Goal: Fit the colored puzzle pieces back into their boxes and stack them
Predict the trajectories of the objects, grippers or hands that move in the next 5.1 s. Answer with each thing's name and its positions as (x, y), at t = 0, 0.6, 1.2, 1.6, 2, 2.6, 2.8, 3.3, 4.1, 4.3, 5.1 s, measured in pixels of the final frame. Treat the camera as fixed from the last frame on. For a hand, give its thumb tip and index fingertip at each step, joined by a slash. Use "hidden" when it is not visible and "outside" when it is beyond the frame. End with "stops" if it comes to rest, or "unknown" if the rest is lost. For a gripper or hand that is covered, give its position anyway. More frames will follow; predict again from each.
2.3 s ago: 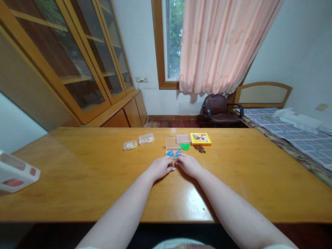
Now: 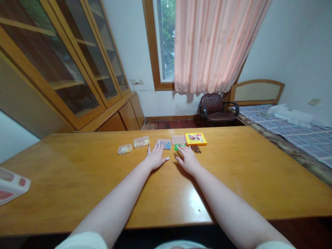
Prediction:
clear box of blue pieces: (164, 145) (158, 139) stops
clear hinged box for green pieces: (178, 140) (179, 139) (177, 151) (169, 156) (163, 150) (167, 151) (168, 152) (172, 155) (171, 156) (170, 156) (179, 159)
pile of green puzzle pieces: (178, 147) (182, 147) (182, 159) (177, 166) (171, 164) (172, 167) (172, 168) (175, 168) stops
left hand: (168, 158)/(163, 144) (183, 151)/(181, 139) (182, 170)/(181, 153) (173, 174)/(172, 157) (166, 162)/(167, 150) (167, 161)/(167, 150) (168, 162)/(168, 151) (168, 160)/(168, 149) (170, 158)/(167, 153) (170, 159)/(166, 153) (173, 167)/(173, 165)
right hand: (176, 157)/(176, 147) (190, 148)/(188, 142) (187, 147)/(185, 143) (181, 154)/(178, 149) (172, 167)/(168, 159) (172, 170)/(173, 157) (171, 170)/(169, 162) (175, 162)/(176, 147) (174, 157)/(175, 152) (174, 157)/(175, 154) unknown

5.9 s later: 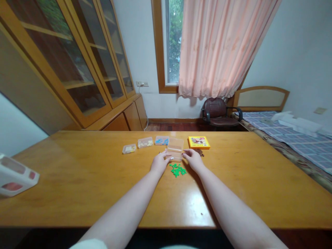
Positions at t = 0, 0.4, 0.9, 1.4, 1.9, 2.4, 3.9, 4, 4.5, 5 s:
left hand: (172, 158)/(171, 155) (168, 160)/(169, 156) (164, 156)/(164, 156) (161, 161)/(159, 159) (160, 160)/(158, 161) (169, 160)/(169, 159) (170, 161)/(171, 162) (171, 163)/(172, 164) stops
right hand: (183, 154)/(184, 151) (184, 157)/(184, 155) (186, 167)/(185, 167) (184, 161)/(184, 163) (183, 162)/(182, 163) (182, 165)/(180, 166) (202, 141)/(199, 145) (204, 141)/(202, 145) (206, 168)/(205, 169) (185, 155)/(185, 156)

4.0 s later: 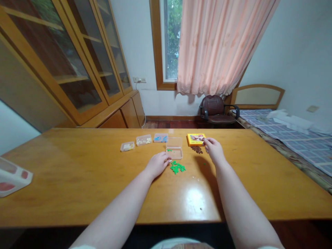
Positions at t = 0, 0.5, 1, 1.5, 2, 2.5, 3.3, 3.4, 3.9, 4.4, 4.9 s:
right hand: (203, 138)/(201, 142) (204, 164)/(204, 165) (184, 152)/(184, 153) (180, 161)/(180, 162) (177, 164)/(177, 165) (181, 155)/(179, 154) (181, 163)/(179, 165) (180, 162)/(179, 164) (180, 161)/(180, 162) (179, 162)/(179, 163) (181, 154)/(181, 156)

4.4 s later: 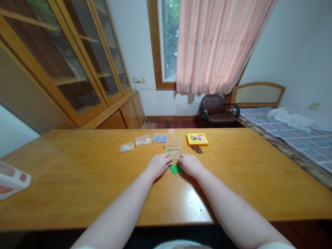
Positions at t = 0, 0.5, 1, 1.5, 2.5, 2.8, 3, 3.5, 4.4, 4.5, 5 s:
left hand: (171, 163)/(170, 163) (171, 163)/(170, 163) (169, 158)/(170, 157) (173, 165)/(175, 165) (171, 163)/(170, 163) (168, 155)/(170, 153) (169, 161)/(171, 160) (170, 173)/(172, 166) (167, 160)/(168, 160) (166, 157)/(168, 154) (169, 166)/(170, 165)
right hand: (179, 163)/(179, 163) (180, 155)/(180, 156) (186, 159)/(188, 160) (184, 156)/(184, 157) (187, 162)/(186, 162) (185, 158)/(185, 159) (183, 152)/(182, 153) (185, 174)/(184, 166) (177, 166)/(177, 165) (173, 168)/(174, 167) (173, 166)/(173, 167)

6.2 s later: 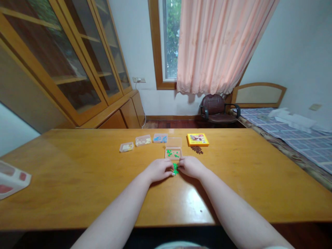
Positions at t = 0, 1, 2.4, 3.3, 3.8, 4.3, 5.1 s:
left hand: (173, 174)/(173, 172) (172, 168)/(174, 166) (172, 169)/(171, 167) (171, 170)/(171, 168) (171, 171)/(171, 169) (170, 172)/(172, 169) (170, 163)/(171, 163)

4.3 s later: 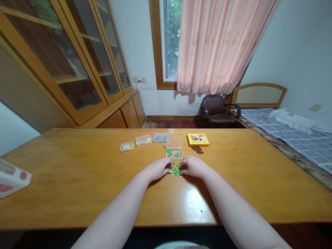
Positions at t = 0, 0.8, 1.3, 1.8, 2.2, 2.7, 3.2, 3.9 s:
left hand: (171, 171)/(172, 169) (170, 163)/(171, 162) (171, 173)/(169, 170) (169, 173)/(168, 172) (169, 172)/(168, 172) (167, 171)/(167, 170) (169, 165)/(167, 167) (167, 164)/(168, 163)
right hand: (182, 173)/(180, 170) (181, 171)/(177, 171) (181, 155)/(179, 153) (175, 176)/(175, 171) (177, 176)/(176, 170) (178, 176)/(176, 170) (178, 169)/(177, 169) (182, 166)/(182, 165)

